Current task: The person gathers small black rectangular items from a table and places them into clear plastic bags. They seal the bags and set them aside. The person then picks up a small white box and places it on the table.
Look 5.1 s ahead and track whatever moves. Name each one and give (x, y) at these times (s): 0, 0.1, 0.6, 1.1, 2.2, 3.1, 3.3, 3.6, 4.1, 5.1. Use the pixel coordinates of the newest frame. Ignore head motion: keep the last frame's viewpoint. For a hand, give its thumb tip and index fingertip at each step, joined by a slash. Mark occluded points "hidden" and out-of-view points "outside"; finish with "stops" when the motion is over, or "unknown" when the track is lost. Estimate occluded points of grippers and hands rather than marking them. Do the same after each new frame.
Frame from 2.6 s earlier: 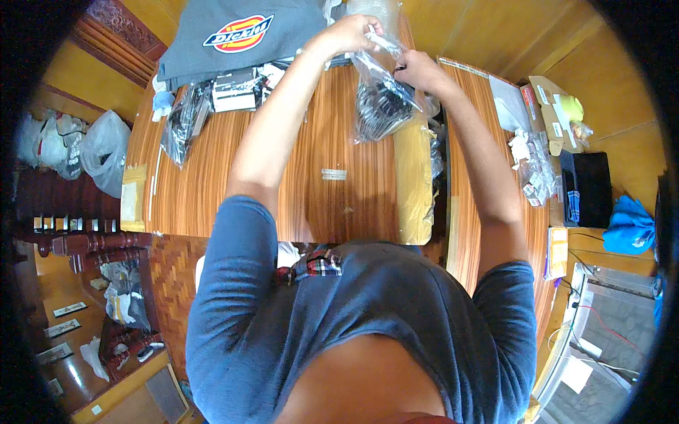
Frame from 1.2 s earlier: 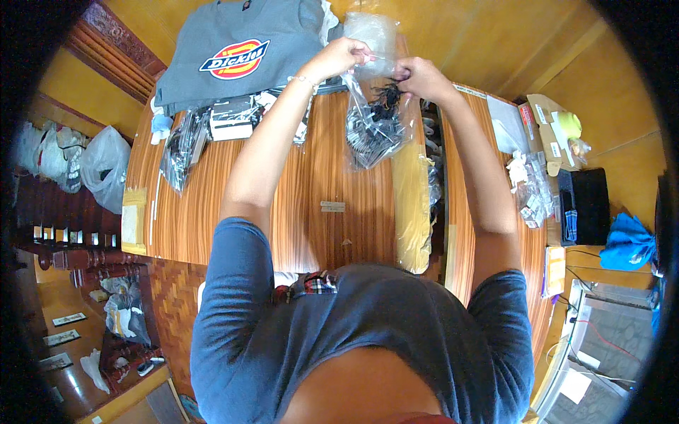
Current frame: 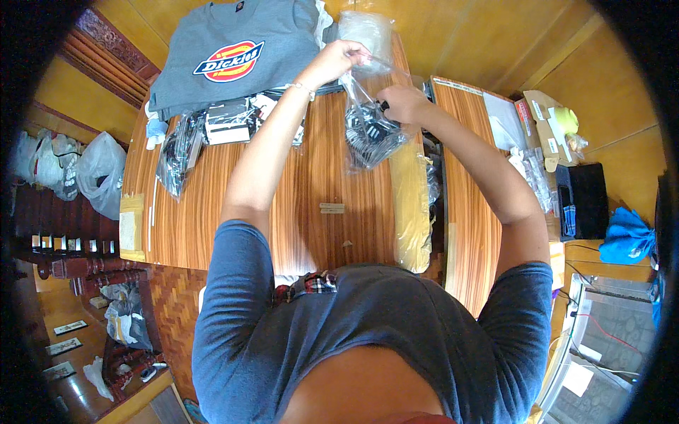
right hand: (390, 111)/(387, 105) (388, 111)/(381, 104) (391, 113)/(385, 110) (393, 107)/(396, 100) (380, 102)/(377, 98) (381, 106)/(383, 107) (380, 103)/(374, 103) (373, 100)/(369, 95) (380, 98)/(375, 92) (392, 114)/(388, 107)

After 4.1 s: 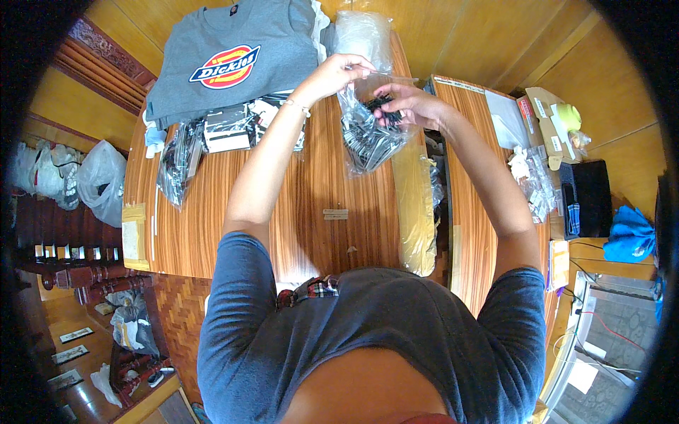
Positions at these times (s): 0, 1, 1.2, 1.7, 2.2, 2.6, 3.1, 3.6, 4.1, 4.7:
clear plastic bag of black tags: (373, 129) (377, 130) (378, 130) (381, 129) (377, 130) (373, 139) (321, 110) stops
left hand: (369, 74)/(376, 72) (372, 68)/(379, 67) (372, 68)/(379, 67) (382, 70)/(388, 69) (381, 72)/(383, 70) (391, 111)/(388, 103) (296, 75)/(292, 70) (253, 58)/(166, 81) (509, 287)/(524, 269) (522, 188)/(528, 170)
right hand: (382, 102)/(377, 96) (395, 117)/(390, 109) (407, 113)/(402, 109) (398, 116)/(396, 111) (423, 133)/(420, 123) (412, 126)/(411, 115) (445, 215)/(446, 208) (416, 288)/(418, 284) (440, 361)/(443, 356) (454, 392)/(459, 393)

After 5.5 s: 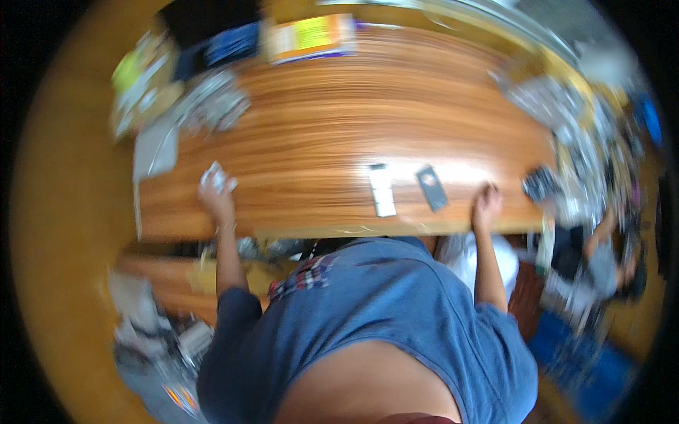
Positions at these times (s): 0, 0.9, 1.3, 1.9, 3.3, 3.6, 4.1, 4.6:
small white box of stacked tags: hidden hidden hidden hidden (470, 175) (469, 173) (472, 174) (502, 188)
left hand: (228, 178)/(216, 170) (371, 101)/(343, 67) (533, 205)/(552, 178) (505, 271)/(509, 269) (470, 180)/(463, 173) (470, 177)/(463, 170) (477, 179)/(469, 172) (502, 196)/(497, 187)
right hand: (481, 194)/(487, 184) (515, 195)/(511, 186) (580, 336)/(587, 310) (579, 330)/(585, 324) (499, 246)/(501, 243) stops

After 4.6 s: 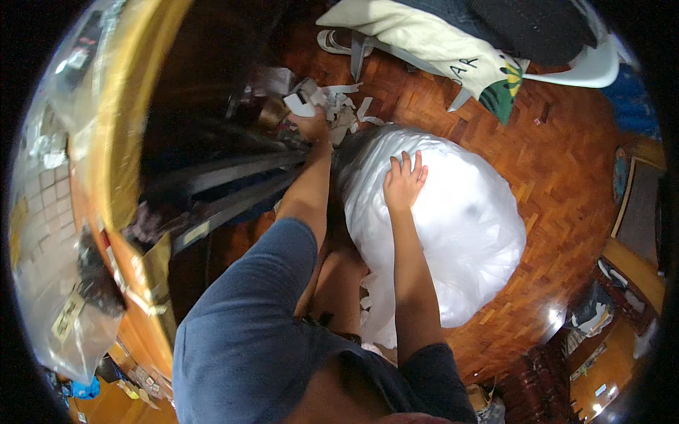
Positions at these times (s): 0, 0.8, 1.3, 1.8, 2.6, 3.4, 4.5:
small white box of stacked tags: (303, 101) (196, 390) (162, 399) (170, 391) stops
left hand: (319, 105)/(297, 113) (201, 422)/(180, 382) (171, 407)/(159, 399) (177, 396)/(171, 387) (158, 399)/(162, 389) (157, 393)/(152, 389) (159, 392)/(152, 387)
right hand: (393, 170)/(394, 158) (217, 406)/(207, 364) (169, 400)/(152, 388) (166, 395)/(161, 382) (162, 399)/(163, 389) (166, 389)/(164, 387) (170, 388)/(168, 387)

